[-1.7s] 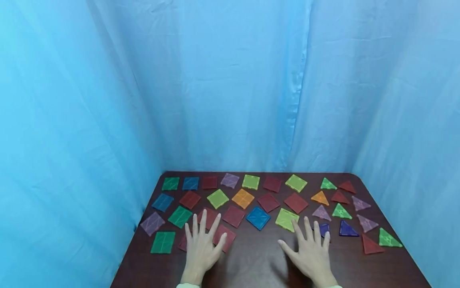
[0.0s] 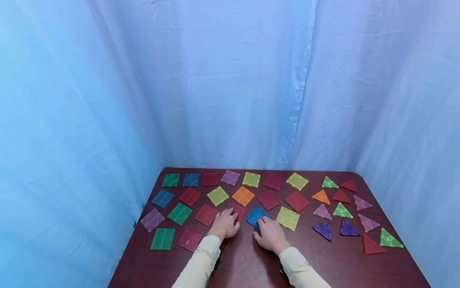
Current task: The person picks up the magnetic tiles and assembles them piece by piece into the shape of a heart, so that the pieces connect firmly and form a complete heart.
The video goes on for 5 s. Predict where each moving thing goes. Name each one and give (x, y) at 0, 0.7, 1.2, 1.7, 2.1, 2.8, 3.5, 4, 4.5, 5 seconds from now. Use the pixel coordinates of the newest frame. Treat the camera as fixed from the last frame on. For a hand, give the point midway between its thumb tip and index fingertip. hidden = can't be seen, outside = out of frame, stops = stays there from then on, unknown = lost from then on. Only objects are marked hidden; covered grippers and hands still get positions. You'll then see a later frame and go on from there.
red square magnetic tile: (236, 211) (240, 214) (241, 215) (242, 215) stops
red square magnetic tile: (269, 200) (269, 200) (269, 200) (269, 200) (269, 200) (268, 199) (262, 200) stops
left hand: (242, 217) (247, 221) (251, 223) (251, 222) (249, 208) (250, 208) (250, 209) (253, 209) (250, 211) (248, 213)
right hand: (260, 227) (258, 227) (258, 226) (258, 223) (267, 211) (266, 210) (262, 210) stops

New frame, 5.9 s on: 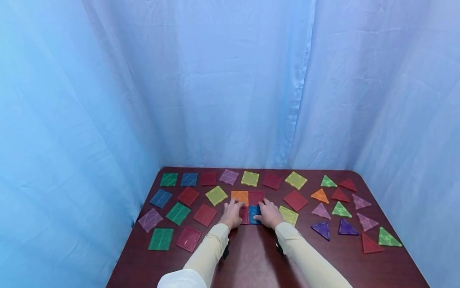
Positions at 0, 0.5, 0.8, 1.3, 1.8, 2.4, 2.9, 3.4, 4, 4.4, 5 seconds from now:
yellow square magnetic tile: (216, 195) (216, 195) (216, 195) (217, 194) (219, 194) (221, 191) (227, 187) stops
left hand: (247, 210) (245, 213) (234, 208) (223, 202) (223, 201) (227, 196) (231, 188) (233, 187) (234, 187) (235, 190) (235, 192)

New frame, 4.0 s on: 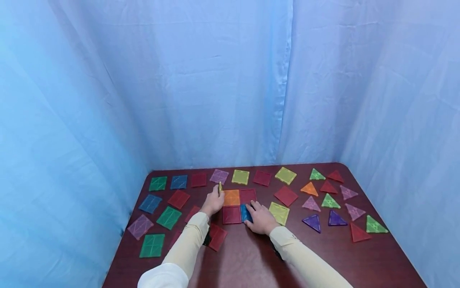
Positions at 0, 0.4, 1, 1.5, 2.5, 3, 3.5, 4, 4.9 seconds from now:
red square magnetic tile: (286, 195) (286, 195) (286, 195) (286, 195) (280, 193) (272, 185) (263, 190) (262, 188) (258, 190)
right hand: (249, 212) (249, 212) (250, 212) (259, 201) (283, 195) (275, 184) (264, 190) (263, 189) (260, 192)

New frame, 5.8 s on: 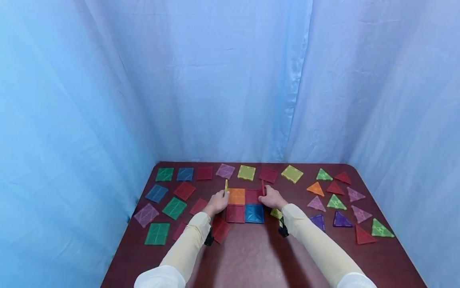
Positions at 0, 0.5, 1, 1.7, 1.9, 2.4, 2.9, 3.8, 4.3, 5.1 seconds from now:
red square magnetic tile: (198, 206) (202, 207) (205, 207) (205, 202) (205, 201) (210, 181) (231, 170) (238, 184) stops
left hand: (232, 192) (213, 198) (209, 211) (208, 203) (207, 201) (214, 180) (234, 169) (240, 179) (234, 179) (231, 184)
right hand: (265, 192) (266, 193) (266, 193) (265, 193) (265, 194) (265, 194) (266, 194) (266, 194) (266, 194) (275, 196)

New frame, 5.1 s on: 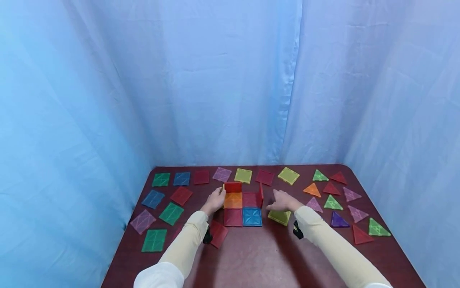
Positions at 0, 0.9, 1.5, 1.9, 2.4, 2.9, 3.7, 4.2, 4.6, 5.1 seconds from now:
yellow square magnetic tile: (279, 217) (278, 212) (278, 212) (280, 198) (260, 175) (250, 182) (248, 187) stops
right hand: (272, 198) (283, 213) (281, 208) (283, 197) (266, 174) (257, 180) (255, 184) (259, 186) (262, 190) (261, 189)

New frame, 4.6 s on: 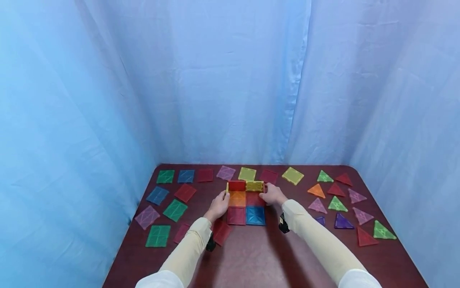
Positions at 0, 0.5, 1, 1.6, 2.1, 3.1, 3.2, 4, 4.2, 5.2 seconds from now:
green square magnetic tile: (175, 210) (175, 210) (175, 210) (179, 207) (184, 206) (214, 202) (215, 202) (219, 205) (220, 207) (224, 212)

